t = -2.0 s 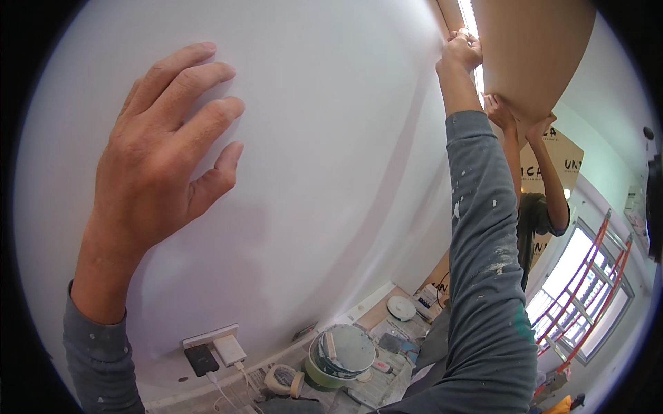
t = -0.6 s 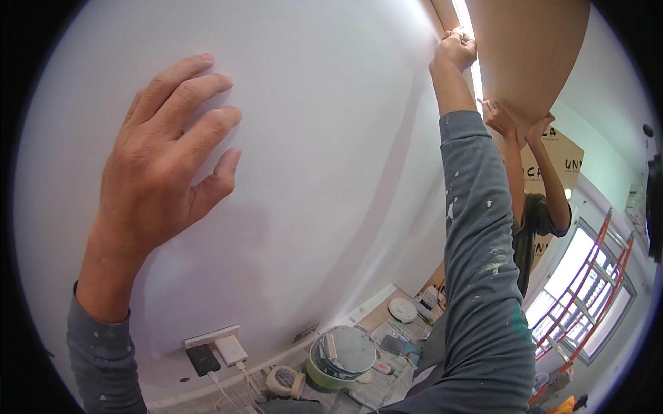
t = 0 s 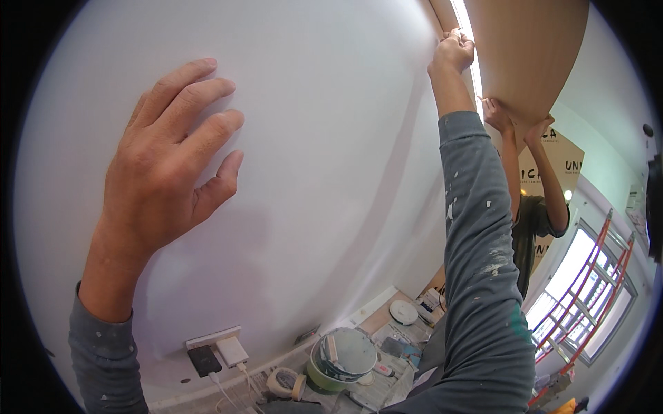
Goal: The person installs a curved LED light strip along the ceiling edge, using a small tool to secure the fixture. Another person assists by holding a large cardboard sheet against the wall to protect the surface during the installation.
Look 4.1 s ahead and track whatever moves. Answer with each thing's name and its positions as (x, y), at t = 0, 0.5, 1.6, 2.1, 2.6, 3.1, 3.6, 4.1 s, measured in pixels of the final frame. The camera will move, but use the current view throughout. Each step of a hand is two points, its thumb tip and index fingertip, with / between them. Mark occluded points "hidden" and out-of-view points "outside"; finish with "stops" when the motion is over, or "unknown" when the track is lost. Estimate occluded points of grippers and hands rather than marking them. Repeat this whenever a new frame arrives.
black screw: hidden (290, 70) (190, 129) (190, 130) (191, 131) (194, 135) (191, 143) (184, 139)
short white wire tie: hidden hidden hidden hidden (451, 19) outside (431, 22) hidden
left hand: (212, 146)/(222, 125) (216, 129)/(221, 80) (207, 113)/(181, 135) (202, 112)/(179, 134) (211, 116)/(183, 135) (214, 118)/(183, 136) (207, 119)/(176, 141) (206, 118)/(175, 138)
right hand: (456, 30)/(453, 31) (309, 73)/(305, 60) (460, 25)/(458, 29) (458, 28)/(453, 29) (446, 25)/(442, 26) (425, 28)/(415, 25) (438, 17)/(434, 17) (464, 38)/(458, 45)

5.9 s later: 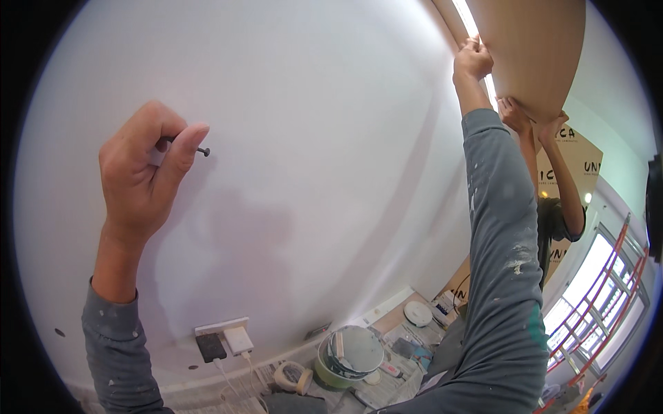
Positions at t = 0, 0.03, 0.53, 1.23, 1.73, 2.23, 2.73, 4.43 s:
right hand: (478, 39)/(466, 39) (475, 35)/(463, 37) (471, 34)/(458, 35) (476, 36)/(459, 38) (475, 34)/(461, 38) (478, 38)/(459, 41) (475, 34)/(463, 39) (469, 25)/(449, 31)

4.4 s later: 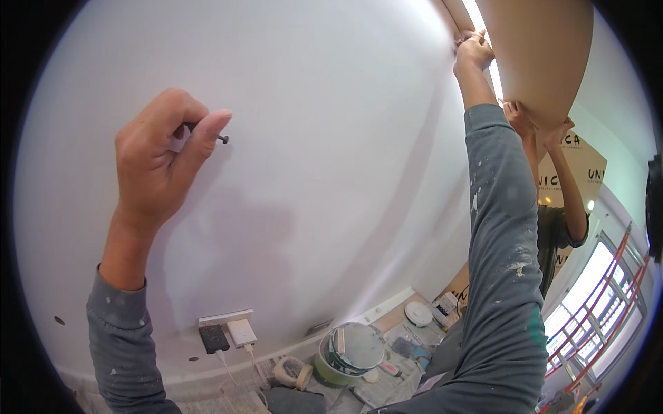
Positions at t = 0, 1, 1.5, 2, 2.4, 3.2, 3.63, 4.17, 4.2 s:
short white wire tie: hidden hidden (469, 31) (465, 55) hidden hidden hidden hidden hidden
right hand: (480, 29)/(459, 34) (477, 34)/(471, 32) (470, 31)/(467, 33) (466, 58)/(458, 57) (464, 40)/(482, 42) (457, 24)/(476, 31) (453, 22)/(474, 30) stops

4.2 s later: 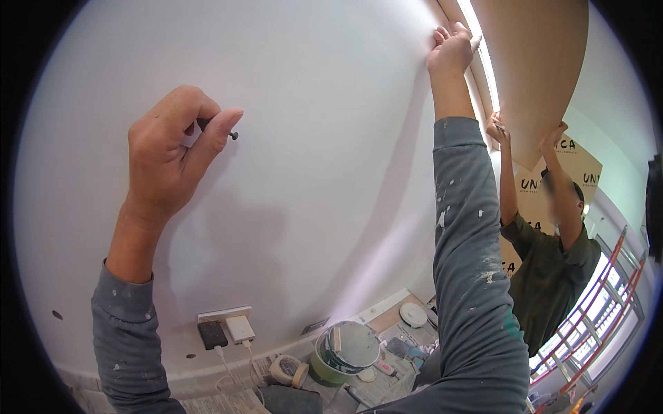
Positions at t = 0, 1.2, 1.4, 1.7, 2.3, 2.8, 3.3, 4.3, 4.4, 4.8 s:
right hand: (455, 26)/(474, 34) (451, 28)/(480, 34) (448, 29)/(476, 27) (450, 28)/(475, 33) (456, 30)/(451, 19) (448, 22)/(458, 28) (450, 15)/(460, 17) (439, 9)/(460, 7) (444, 12)/(465, 15) (445, 14)/(465, 24)

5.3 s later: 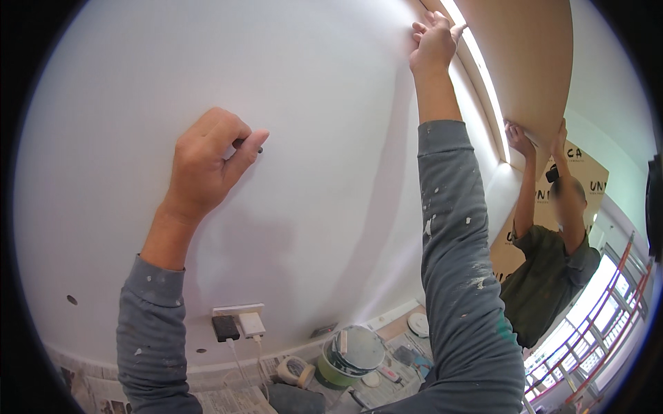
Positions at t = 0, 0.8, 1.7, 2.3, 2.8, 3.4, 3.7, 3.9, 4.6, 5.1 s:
right hand: (434, 17)/(455, 20) (410, 8)/(424, 12) (414, 0)/(445, 6) outside outside outside outside outside outside outside

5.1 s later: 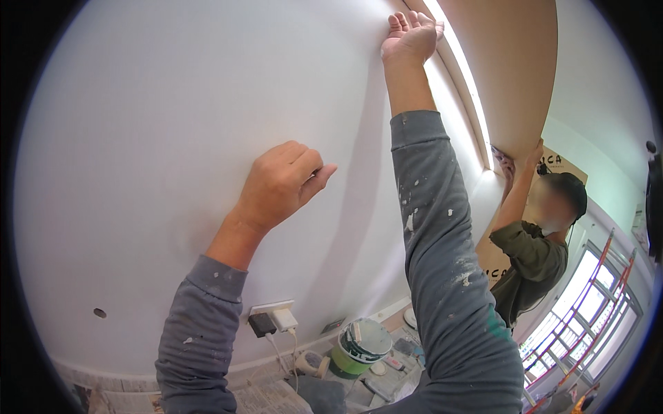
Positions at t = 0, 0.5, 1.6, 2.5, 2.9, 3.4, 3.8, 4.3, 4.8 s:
black screw: hidden hidden hidden hidden (313, 175) (304, 170) (316, 224) (306, 374) hidden
short white wire tie: hidden hidden hidden (426, 66) (431, 94) (436, 128) (390, 233) (307, 374) outside
left hand: (326, 167)/(311, 172) (330, 169)/(312, 172) (329, 165)/(312, 172) (327, 169)/(311, 174) (319, 164)/(307, 174) (312, 160)/(297, 171) (321, 219)/(305, 227) (311, 372)/(297, 374) (251, 25)/outside
right hand: (425, 21)/(431, 23) outside outside/(424, 1) (398, 13)/outside (469, 111)/(472, 86) (427, 120)/(428, 106) (334, 345)/(334, 318) (305, 377)/(295, 385) outside

